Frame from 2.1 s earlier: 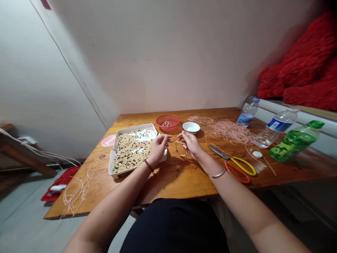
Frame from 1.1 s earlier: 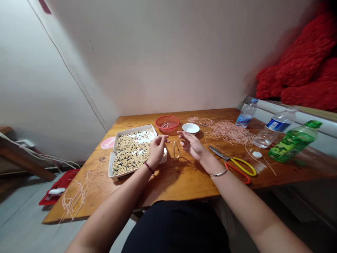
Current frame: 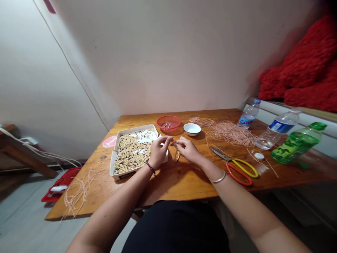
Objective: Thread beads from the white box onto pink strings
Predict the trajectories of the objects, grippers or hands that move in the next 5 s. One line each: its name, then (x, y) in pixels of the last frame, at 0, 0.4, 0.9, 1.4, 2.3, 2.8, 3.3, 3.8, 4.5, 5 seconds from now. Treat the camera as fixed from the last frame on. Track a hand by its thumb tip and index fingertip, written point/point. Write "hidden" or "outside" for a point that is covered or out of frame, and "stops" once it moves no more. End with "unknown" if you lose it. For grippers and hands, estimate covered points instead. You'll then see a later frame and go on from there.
left hand: (172, 138)/(174, 138) (173, 140)/(174, 138) (174, 141)/(174, 141) (177, 146)/(176, 145) (175, 144)/(175, 144) (168, 136)/(166, 140) (173, 139)/(170, 143) (173, 140)/(171, 143) (173, 139)/(172, 142) (170, 137)/(169, 140)
right hand: (174, 144)/(172, 146) (173, 147)/(170, 150) (177, 139)/(174, 143) (177, 140)/(175, 143) (177, 138)/(174, 142) (180, 135)/(177, 138) (181, 134)/(179, 139) (180, 135)/(177, 139) (179, 136)/(176, 141) (174, 143)/(172, 151)

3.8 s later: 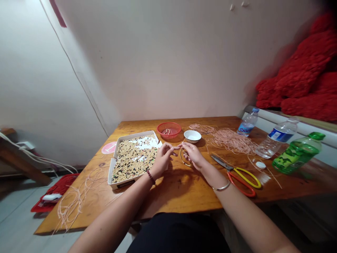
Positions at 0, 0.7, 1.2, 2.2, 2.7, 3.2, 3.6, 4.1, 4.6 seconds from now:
pink string with beads: (184, 157) (183, 159) (181, 161) (181, 161) (181, 162) stops
right hand: (181, 143)/(179, 147) (181, 143)/(178, 148) (175, 151)/(173, 158) (177, 149)/(175, 152) (178, 148)/(172, 148) (178, 148)/(172, 147) (177, 149)/(175, 152) (177, 151)/(176, 149) (178, 151)/(177, 149)

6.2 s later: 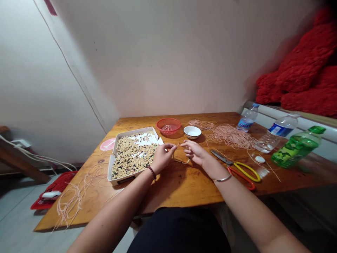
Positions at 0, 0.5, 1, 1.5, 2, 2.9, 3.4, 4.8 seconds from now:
pink string with beads: (181, 159) (182, 160) (179, 159) (177, 152) (180, 157) (181, 162) stops
left hand: (176, 147)/(178, 148) (175, 145)/(177, 147) (172, 144)/(172, 147) (170, 141)/(170, 143) (175, 143)/(174, 145) (177, 145)/(177, 148) (177, 148)/(177, 150) (178, 151)/(180, 149)
right hand: (182, 145)/(185, 144) (178, 146)/(177, 149) (179, 145)/(179, 148) (189, 138)/(191, 139) (184, 140)/(186, 141) (177, 144)/(176, 146) (176, 146)/(176, 148) (179, 145)/(178, 148)

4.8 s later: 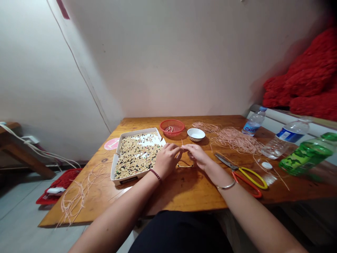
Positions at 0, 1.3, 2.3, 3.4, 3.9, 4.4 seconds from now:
pink string with beads: (184, 163) (183, 163) (182, 162) (184, 155) (183, 157) (184, 162)
left hand: (181, 152)/(183, 151) (182, 152)/(181, 151) (181, 150)/(182, 151) (175, 147)/(174, 150) (177, 144)/(176, 146) (181, 148)/(181, 148)
right hand: (182, 147)/(182, 150) (181, 148)/(182, 152) (181, 148)/(180, 148) (191, 139)/(193, 140) (181, 146)/(181, 148) (179, 152)/(177, 156)

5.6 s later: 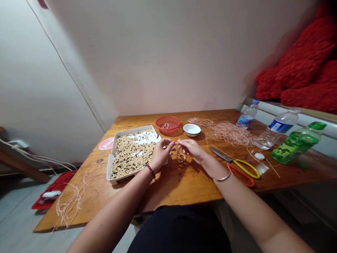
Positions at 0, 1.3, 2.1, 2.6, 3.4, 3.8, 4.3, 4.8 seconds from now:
left hand: (176, 141)/(173, 143) (175, 145)/(176, 144) (178, 145)/(179, 149) (176, 144)/(179, 148) (181, 148)/(180, 149) (180, 147)/(180, 151) (179, 146)/(177, 151) (175, 144)/(174, 148)

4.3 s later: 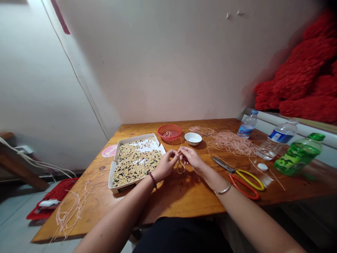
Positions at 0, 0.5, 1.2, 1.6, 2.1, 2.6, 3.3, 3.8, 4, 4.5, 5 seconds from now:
left hand: (181, 154)/(179, 159) (177, 153)/(176, 156) (180, 154)/(180, 155) (178, 155)/(179, 156) (175, 160)/(179, 158) (174, 159)/(176, 158) (175, 156)/(175, 157) (179, 157)/(179, 158) (180, 156)/(179, 159) (180, 157)/(179, 161) (180, 159)/(181, 159)

